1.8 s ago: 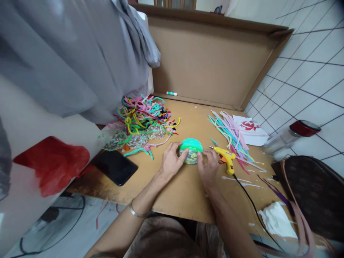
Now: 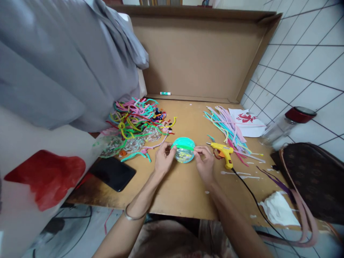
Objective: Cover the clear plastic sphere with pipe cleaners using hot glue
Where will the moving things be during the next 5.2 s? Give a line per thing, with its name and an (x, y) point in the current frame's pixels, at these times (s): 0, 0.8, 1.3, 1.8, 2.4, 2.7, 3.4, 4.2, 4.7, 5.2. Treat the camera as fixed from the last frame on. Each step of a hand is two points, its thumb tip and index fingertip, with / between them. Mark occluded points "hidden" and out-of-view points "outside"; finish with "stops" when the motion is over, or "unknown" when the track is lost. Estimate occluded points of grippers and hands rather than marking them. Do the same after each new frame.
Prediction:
bunch of green pipe cleaners: (184, 148) (183, 150) (181, 149) (181, 149) (183, 147) (185, 147) (188, 147) (185, 139) stops
left hand: (175, 147)/(174, 148) (176, 147)/(174, 148) (186, 151)/(174, 144) (187, 152)/(174, 143) (188, 151)/(177, 143) (172, 146)/(176, 144) (179, 150)/(175, 145) (175, 149)/(174, 144) (175, 151)/(175, 141) (177, 151)/(179, 144)
right hand: (196, 152)/(193, 153) (192, 152)/(194, 153) (193, 154)/(194, 152) (193, 154)/(192, 154) (196, 154)/(195, 155) (196, 154)/(198, 155) (200, 153)/(203, 154) (197, 152)/(197, 150) (199, 151)/(207, 138) (193, 150)/(206, 132)

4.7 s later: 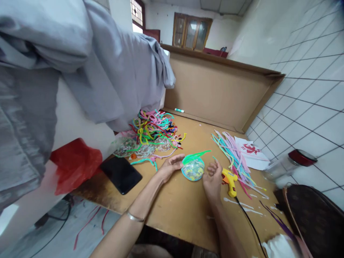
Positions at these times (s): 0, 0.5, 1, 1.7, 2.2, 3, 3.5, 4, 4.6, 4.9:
left hand: (185, 165)/(185, 156) (187, 166)/(188, 160) (189, 167)/(189, 161) (186, 166)/(187, 159) (188, 165)/(185, 162) (186, 159)/(187, 159) (187, 164)/(185, 163) (186, 164)/(184, 164) (182, 161)/(181, 165) (181, 160)/(180, 166)
right hand: (205, 171)/(214, 159) (202, 169)/(215, 154) (204, 165)/(203, 154) (211, 166)/(206, 166) (212, 167)/(209, 167) (212, 167)/(210, 168) (210, 168)/(209, 168) (208, 169)/(207, 169) (210, 169)/(208, 171) (210, 168)/(209, 170)

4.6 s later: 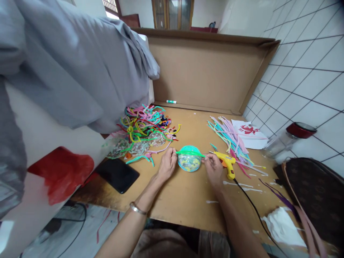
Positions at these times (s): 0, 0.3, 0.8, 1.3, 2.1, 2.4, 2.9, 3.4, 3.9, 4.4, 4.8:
left hand: (176, 153)/(175, 157) (174, 152)/(175, 158) (173, 151)/(174, 157) (175, 154)/(175, 159) (177, 154)/(175, 159) (181, 156)/(177, 159) (180, 161)/(178, 161) (181, 162)/(177, 160) (183, 167)/(178, 160) (184, 167)/(179, 163) (180, 157)/(179, 159)
right hand: (205, 156)/(205, 158) (206, 155)/(206, 158) (206, 155)/(206, 157) (204, 158)/(203, 160) (201, 161)/(201, 163) (203, 162)/(201, 165) (203, 162)/(202, 163) (202, 161)/(198, 161) (194, 165)/(200, 156) (190, 166)/(201, 156) (196, 165)/(197, 158)

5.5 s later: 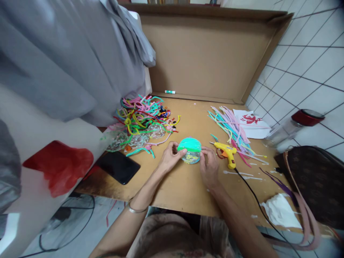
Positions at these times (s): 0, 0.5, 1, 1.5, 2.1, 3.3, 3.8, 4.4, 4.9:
bunch of green pipe cleaners: (190, 149) (190, 149) (191, 147) (193, 142) (193, 142) (194, 140) (192, 139) (193, 140) (192, 144)
left hand: (186, 150)/(179, 148) (183, 148)/(180, 147) (183, 147)/(181, 147) (183, 145)/(182, 146) (184, 148)/(183, 147) (181, 148)/(186, 146) (178, 148)/(183, 146) (180, 149)/(184, 147) (180, 143)/(180, 153)
right hand: (203, 154)/(199, 154) (203, 153)/(199, 154) (206, 151)/(202, 151) (206, 149)/(204, 148) (207, 149)/(206, 148) (208, 153)/(202, 148) (206, 152)/(200, 148) (205, 153)/(201, 148) (204, 153)/(199, 151)

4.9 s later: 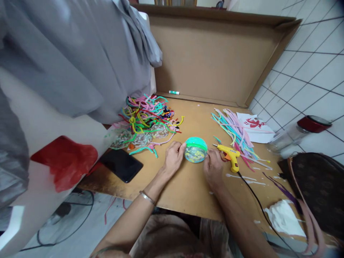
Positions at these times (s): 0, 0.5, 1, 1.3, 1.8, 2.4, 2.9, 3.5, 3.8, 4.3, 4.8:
left hand: (184, 144)/(183, 153) (188, 148)/(186, 154) (187, 148)/(185, 153) (187, 147)/(183, 143) (186, 149)/(191, 149) (195, 151)/(190, 150) (194, 151)/(191, 145) (190, 147)/(187, 143) (191, 147)/(187, 143) (192, 147)/(188, 143) (187, 144)/(187, 144)
right hand: (208, 155)/(203, 153) (207, 153)/(205, 158) (208, 152)/(208, 157) (207, 152)/(208, 158) (206, 152)/(208, 158) (205, 153)/(207, 158) (203, 155)/(205, 158) (208, 155)/(206, 154) (209, 153)/(205, 156) (206, 152)/(205, 153) (208, 152)/(207, 153)

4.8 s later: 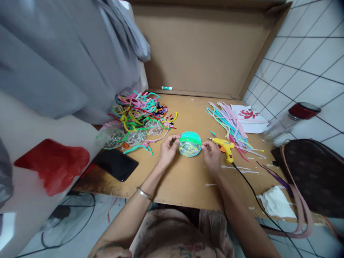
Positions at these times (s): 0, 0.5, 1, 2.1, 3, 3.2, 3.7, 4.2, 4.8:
left hand: (180, 139)/(181, 138) (182, 144)/(184, 142) (180, 142)/(182, 142) (180, 140)/(183, 141) (181, 144)/(183, 144) (181, 145)/(183, 144) stops
right hand: (202, 145)/(201, 146) (205, 146)/(202, 145) (204, 146)/(200, 142) (210, 142)/(208, 144) (208, 143)/(206, 141) stops

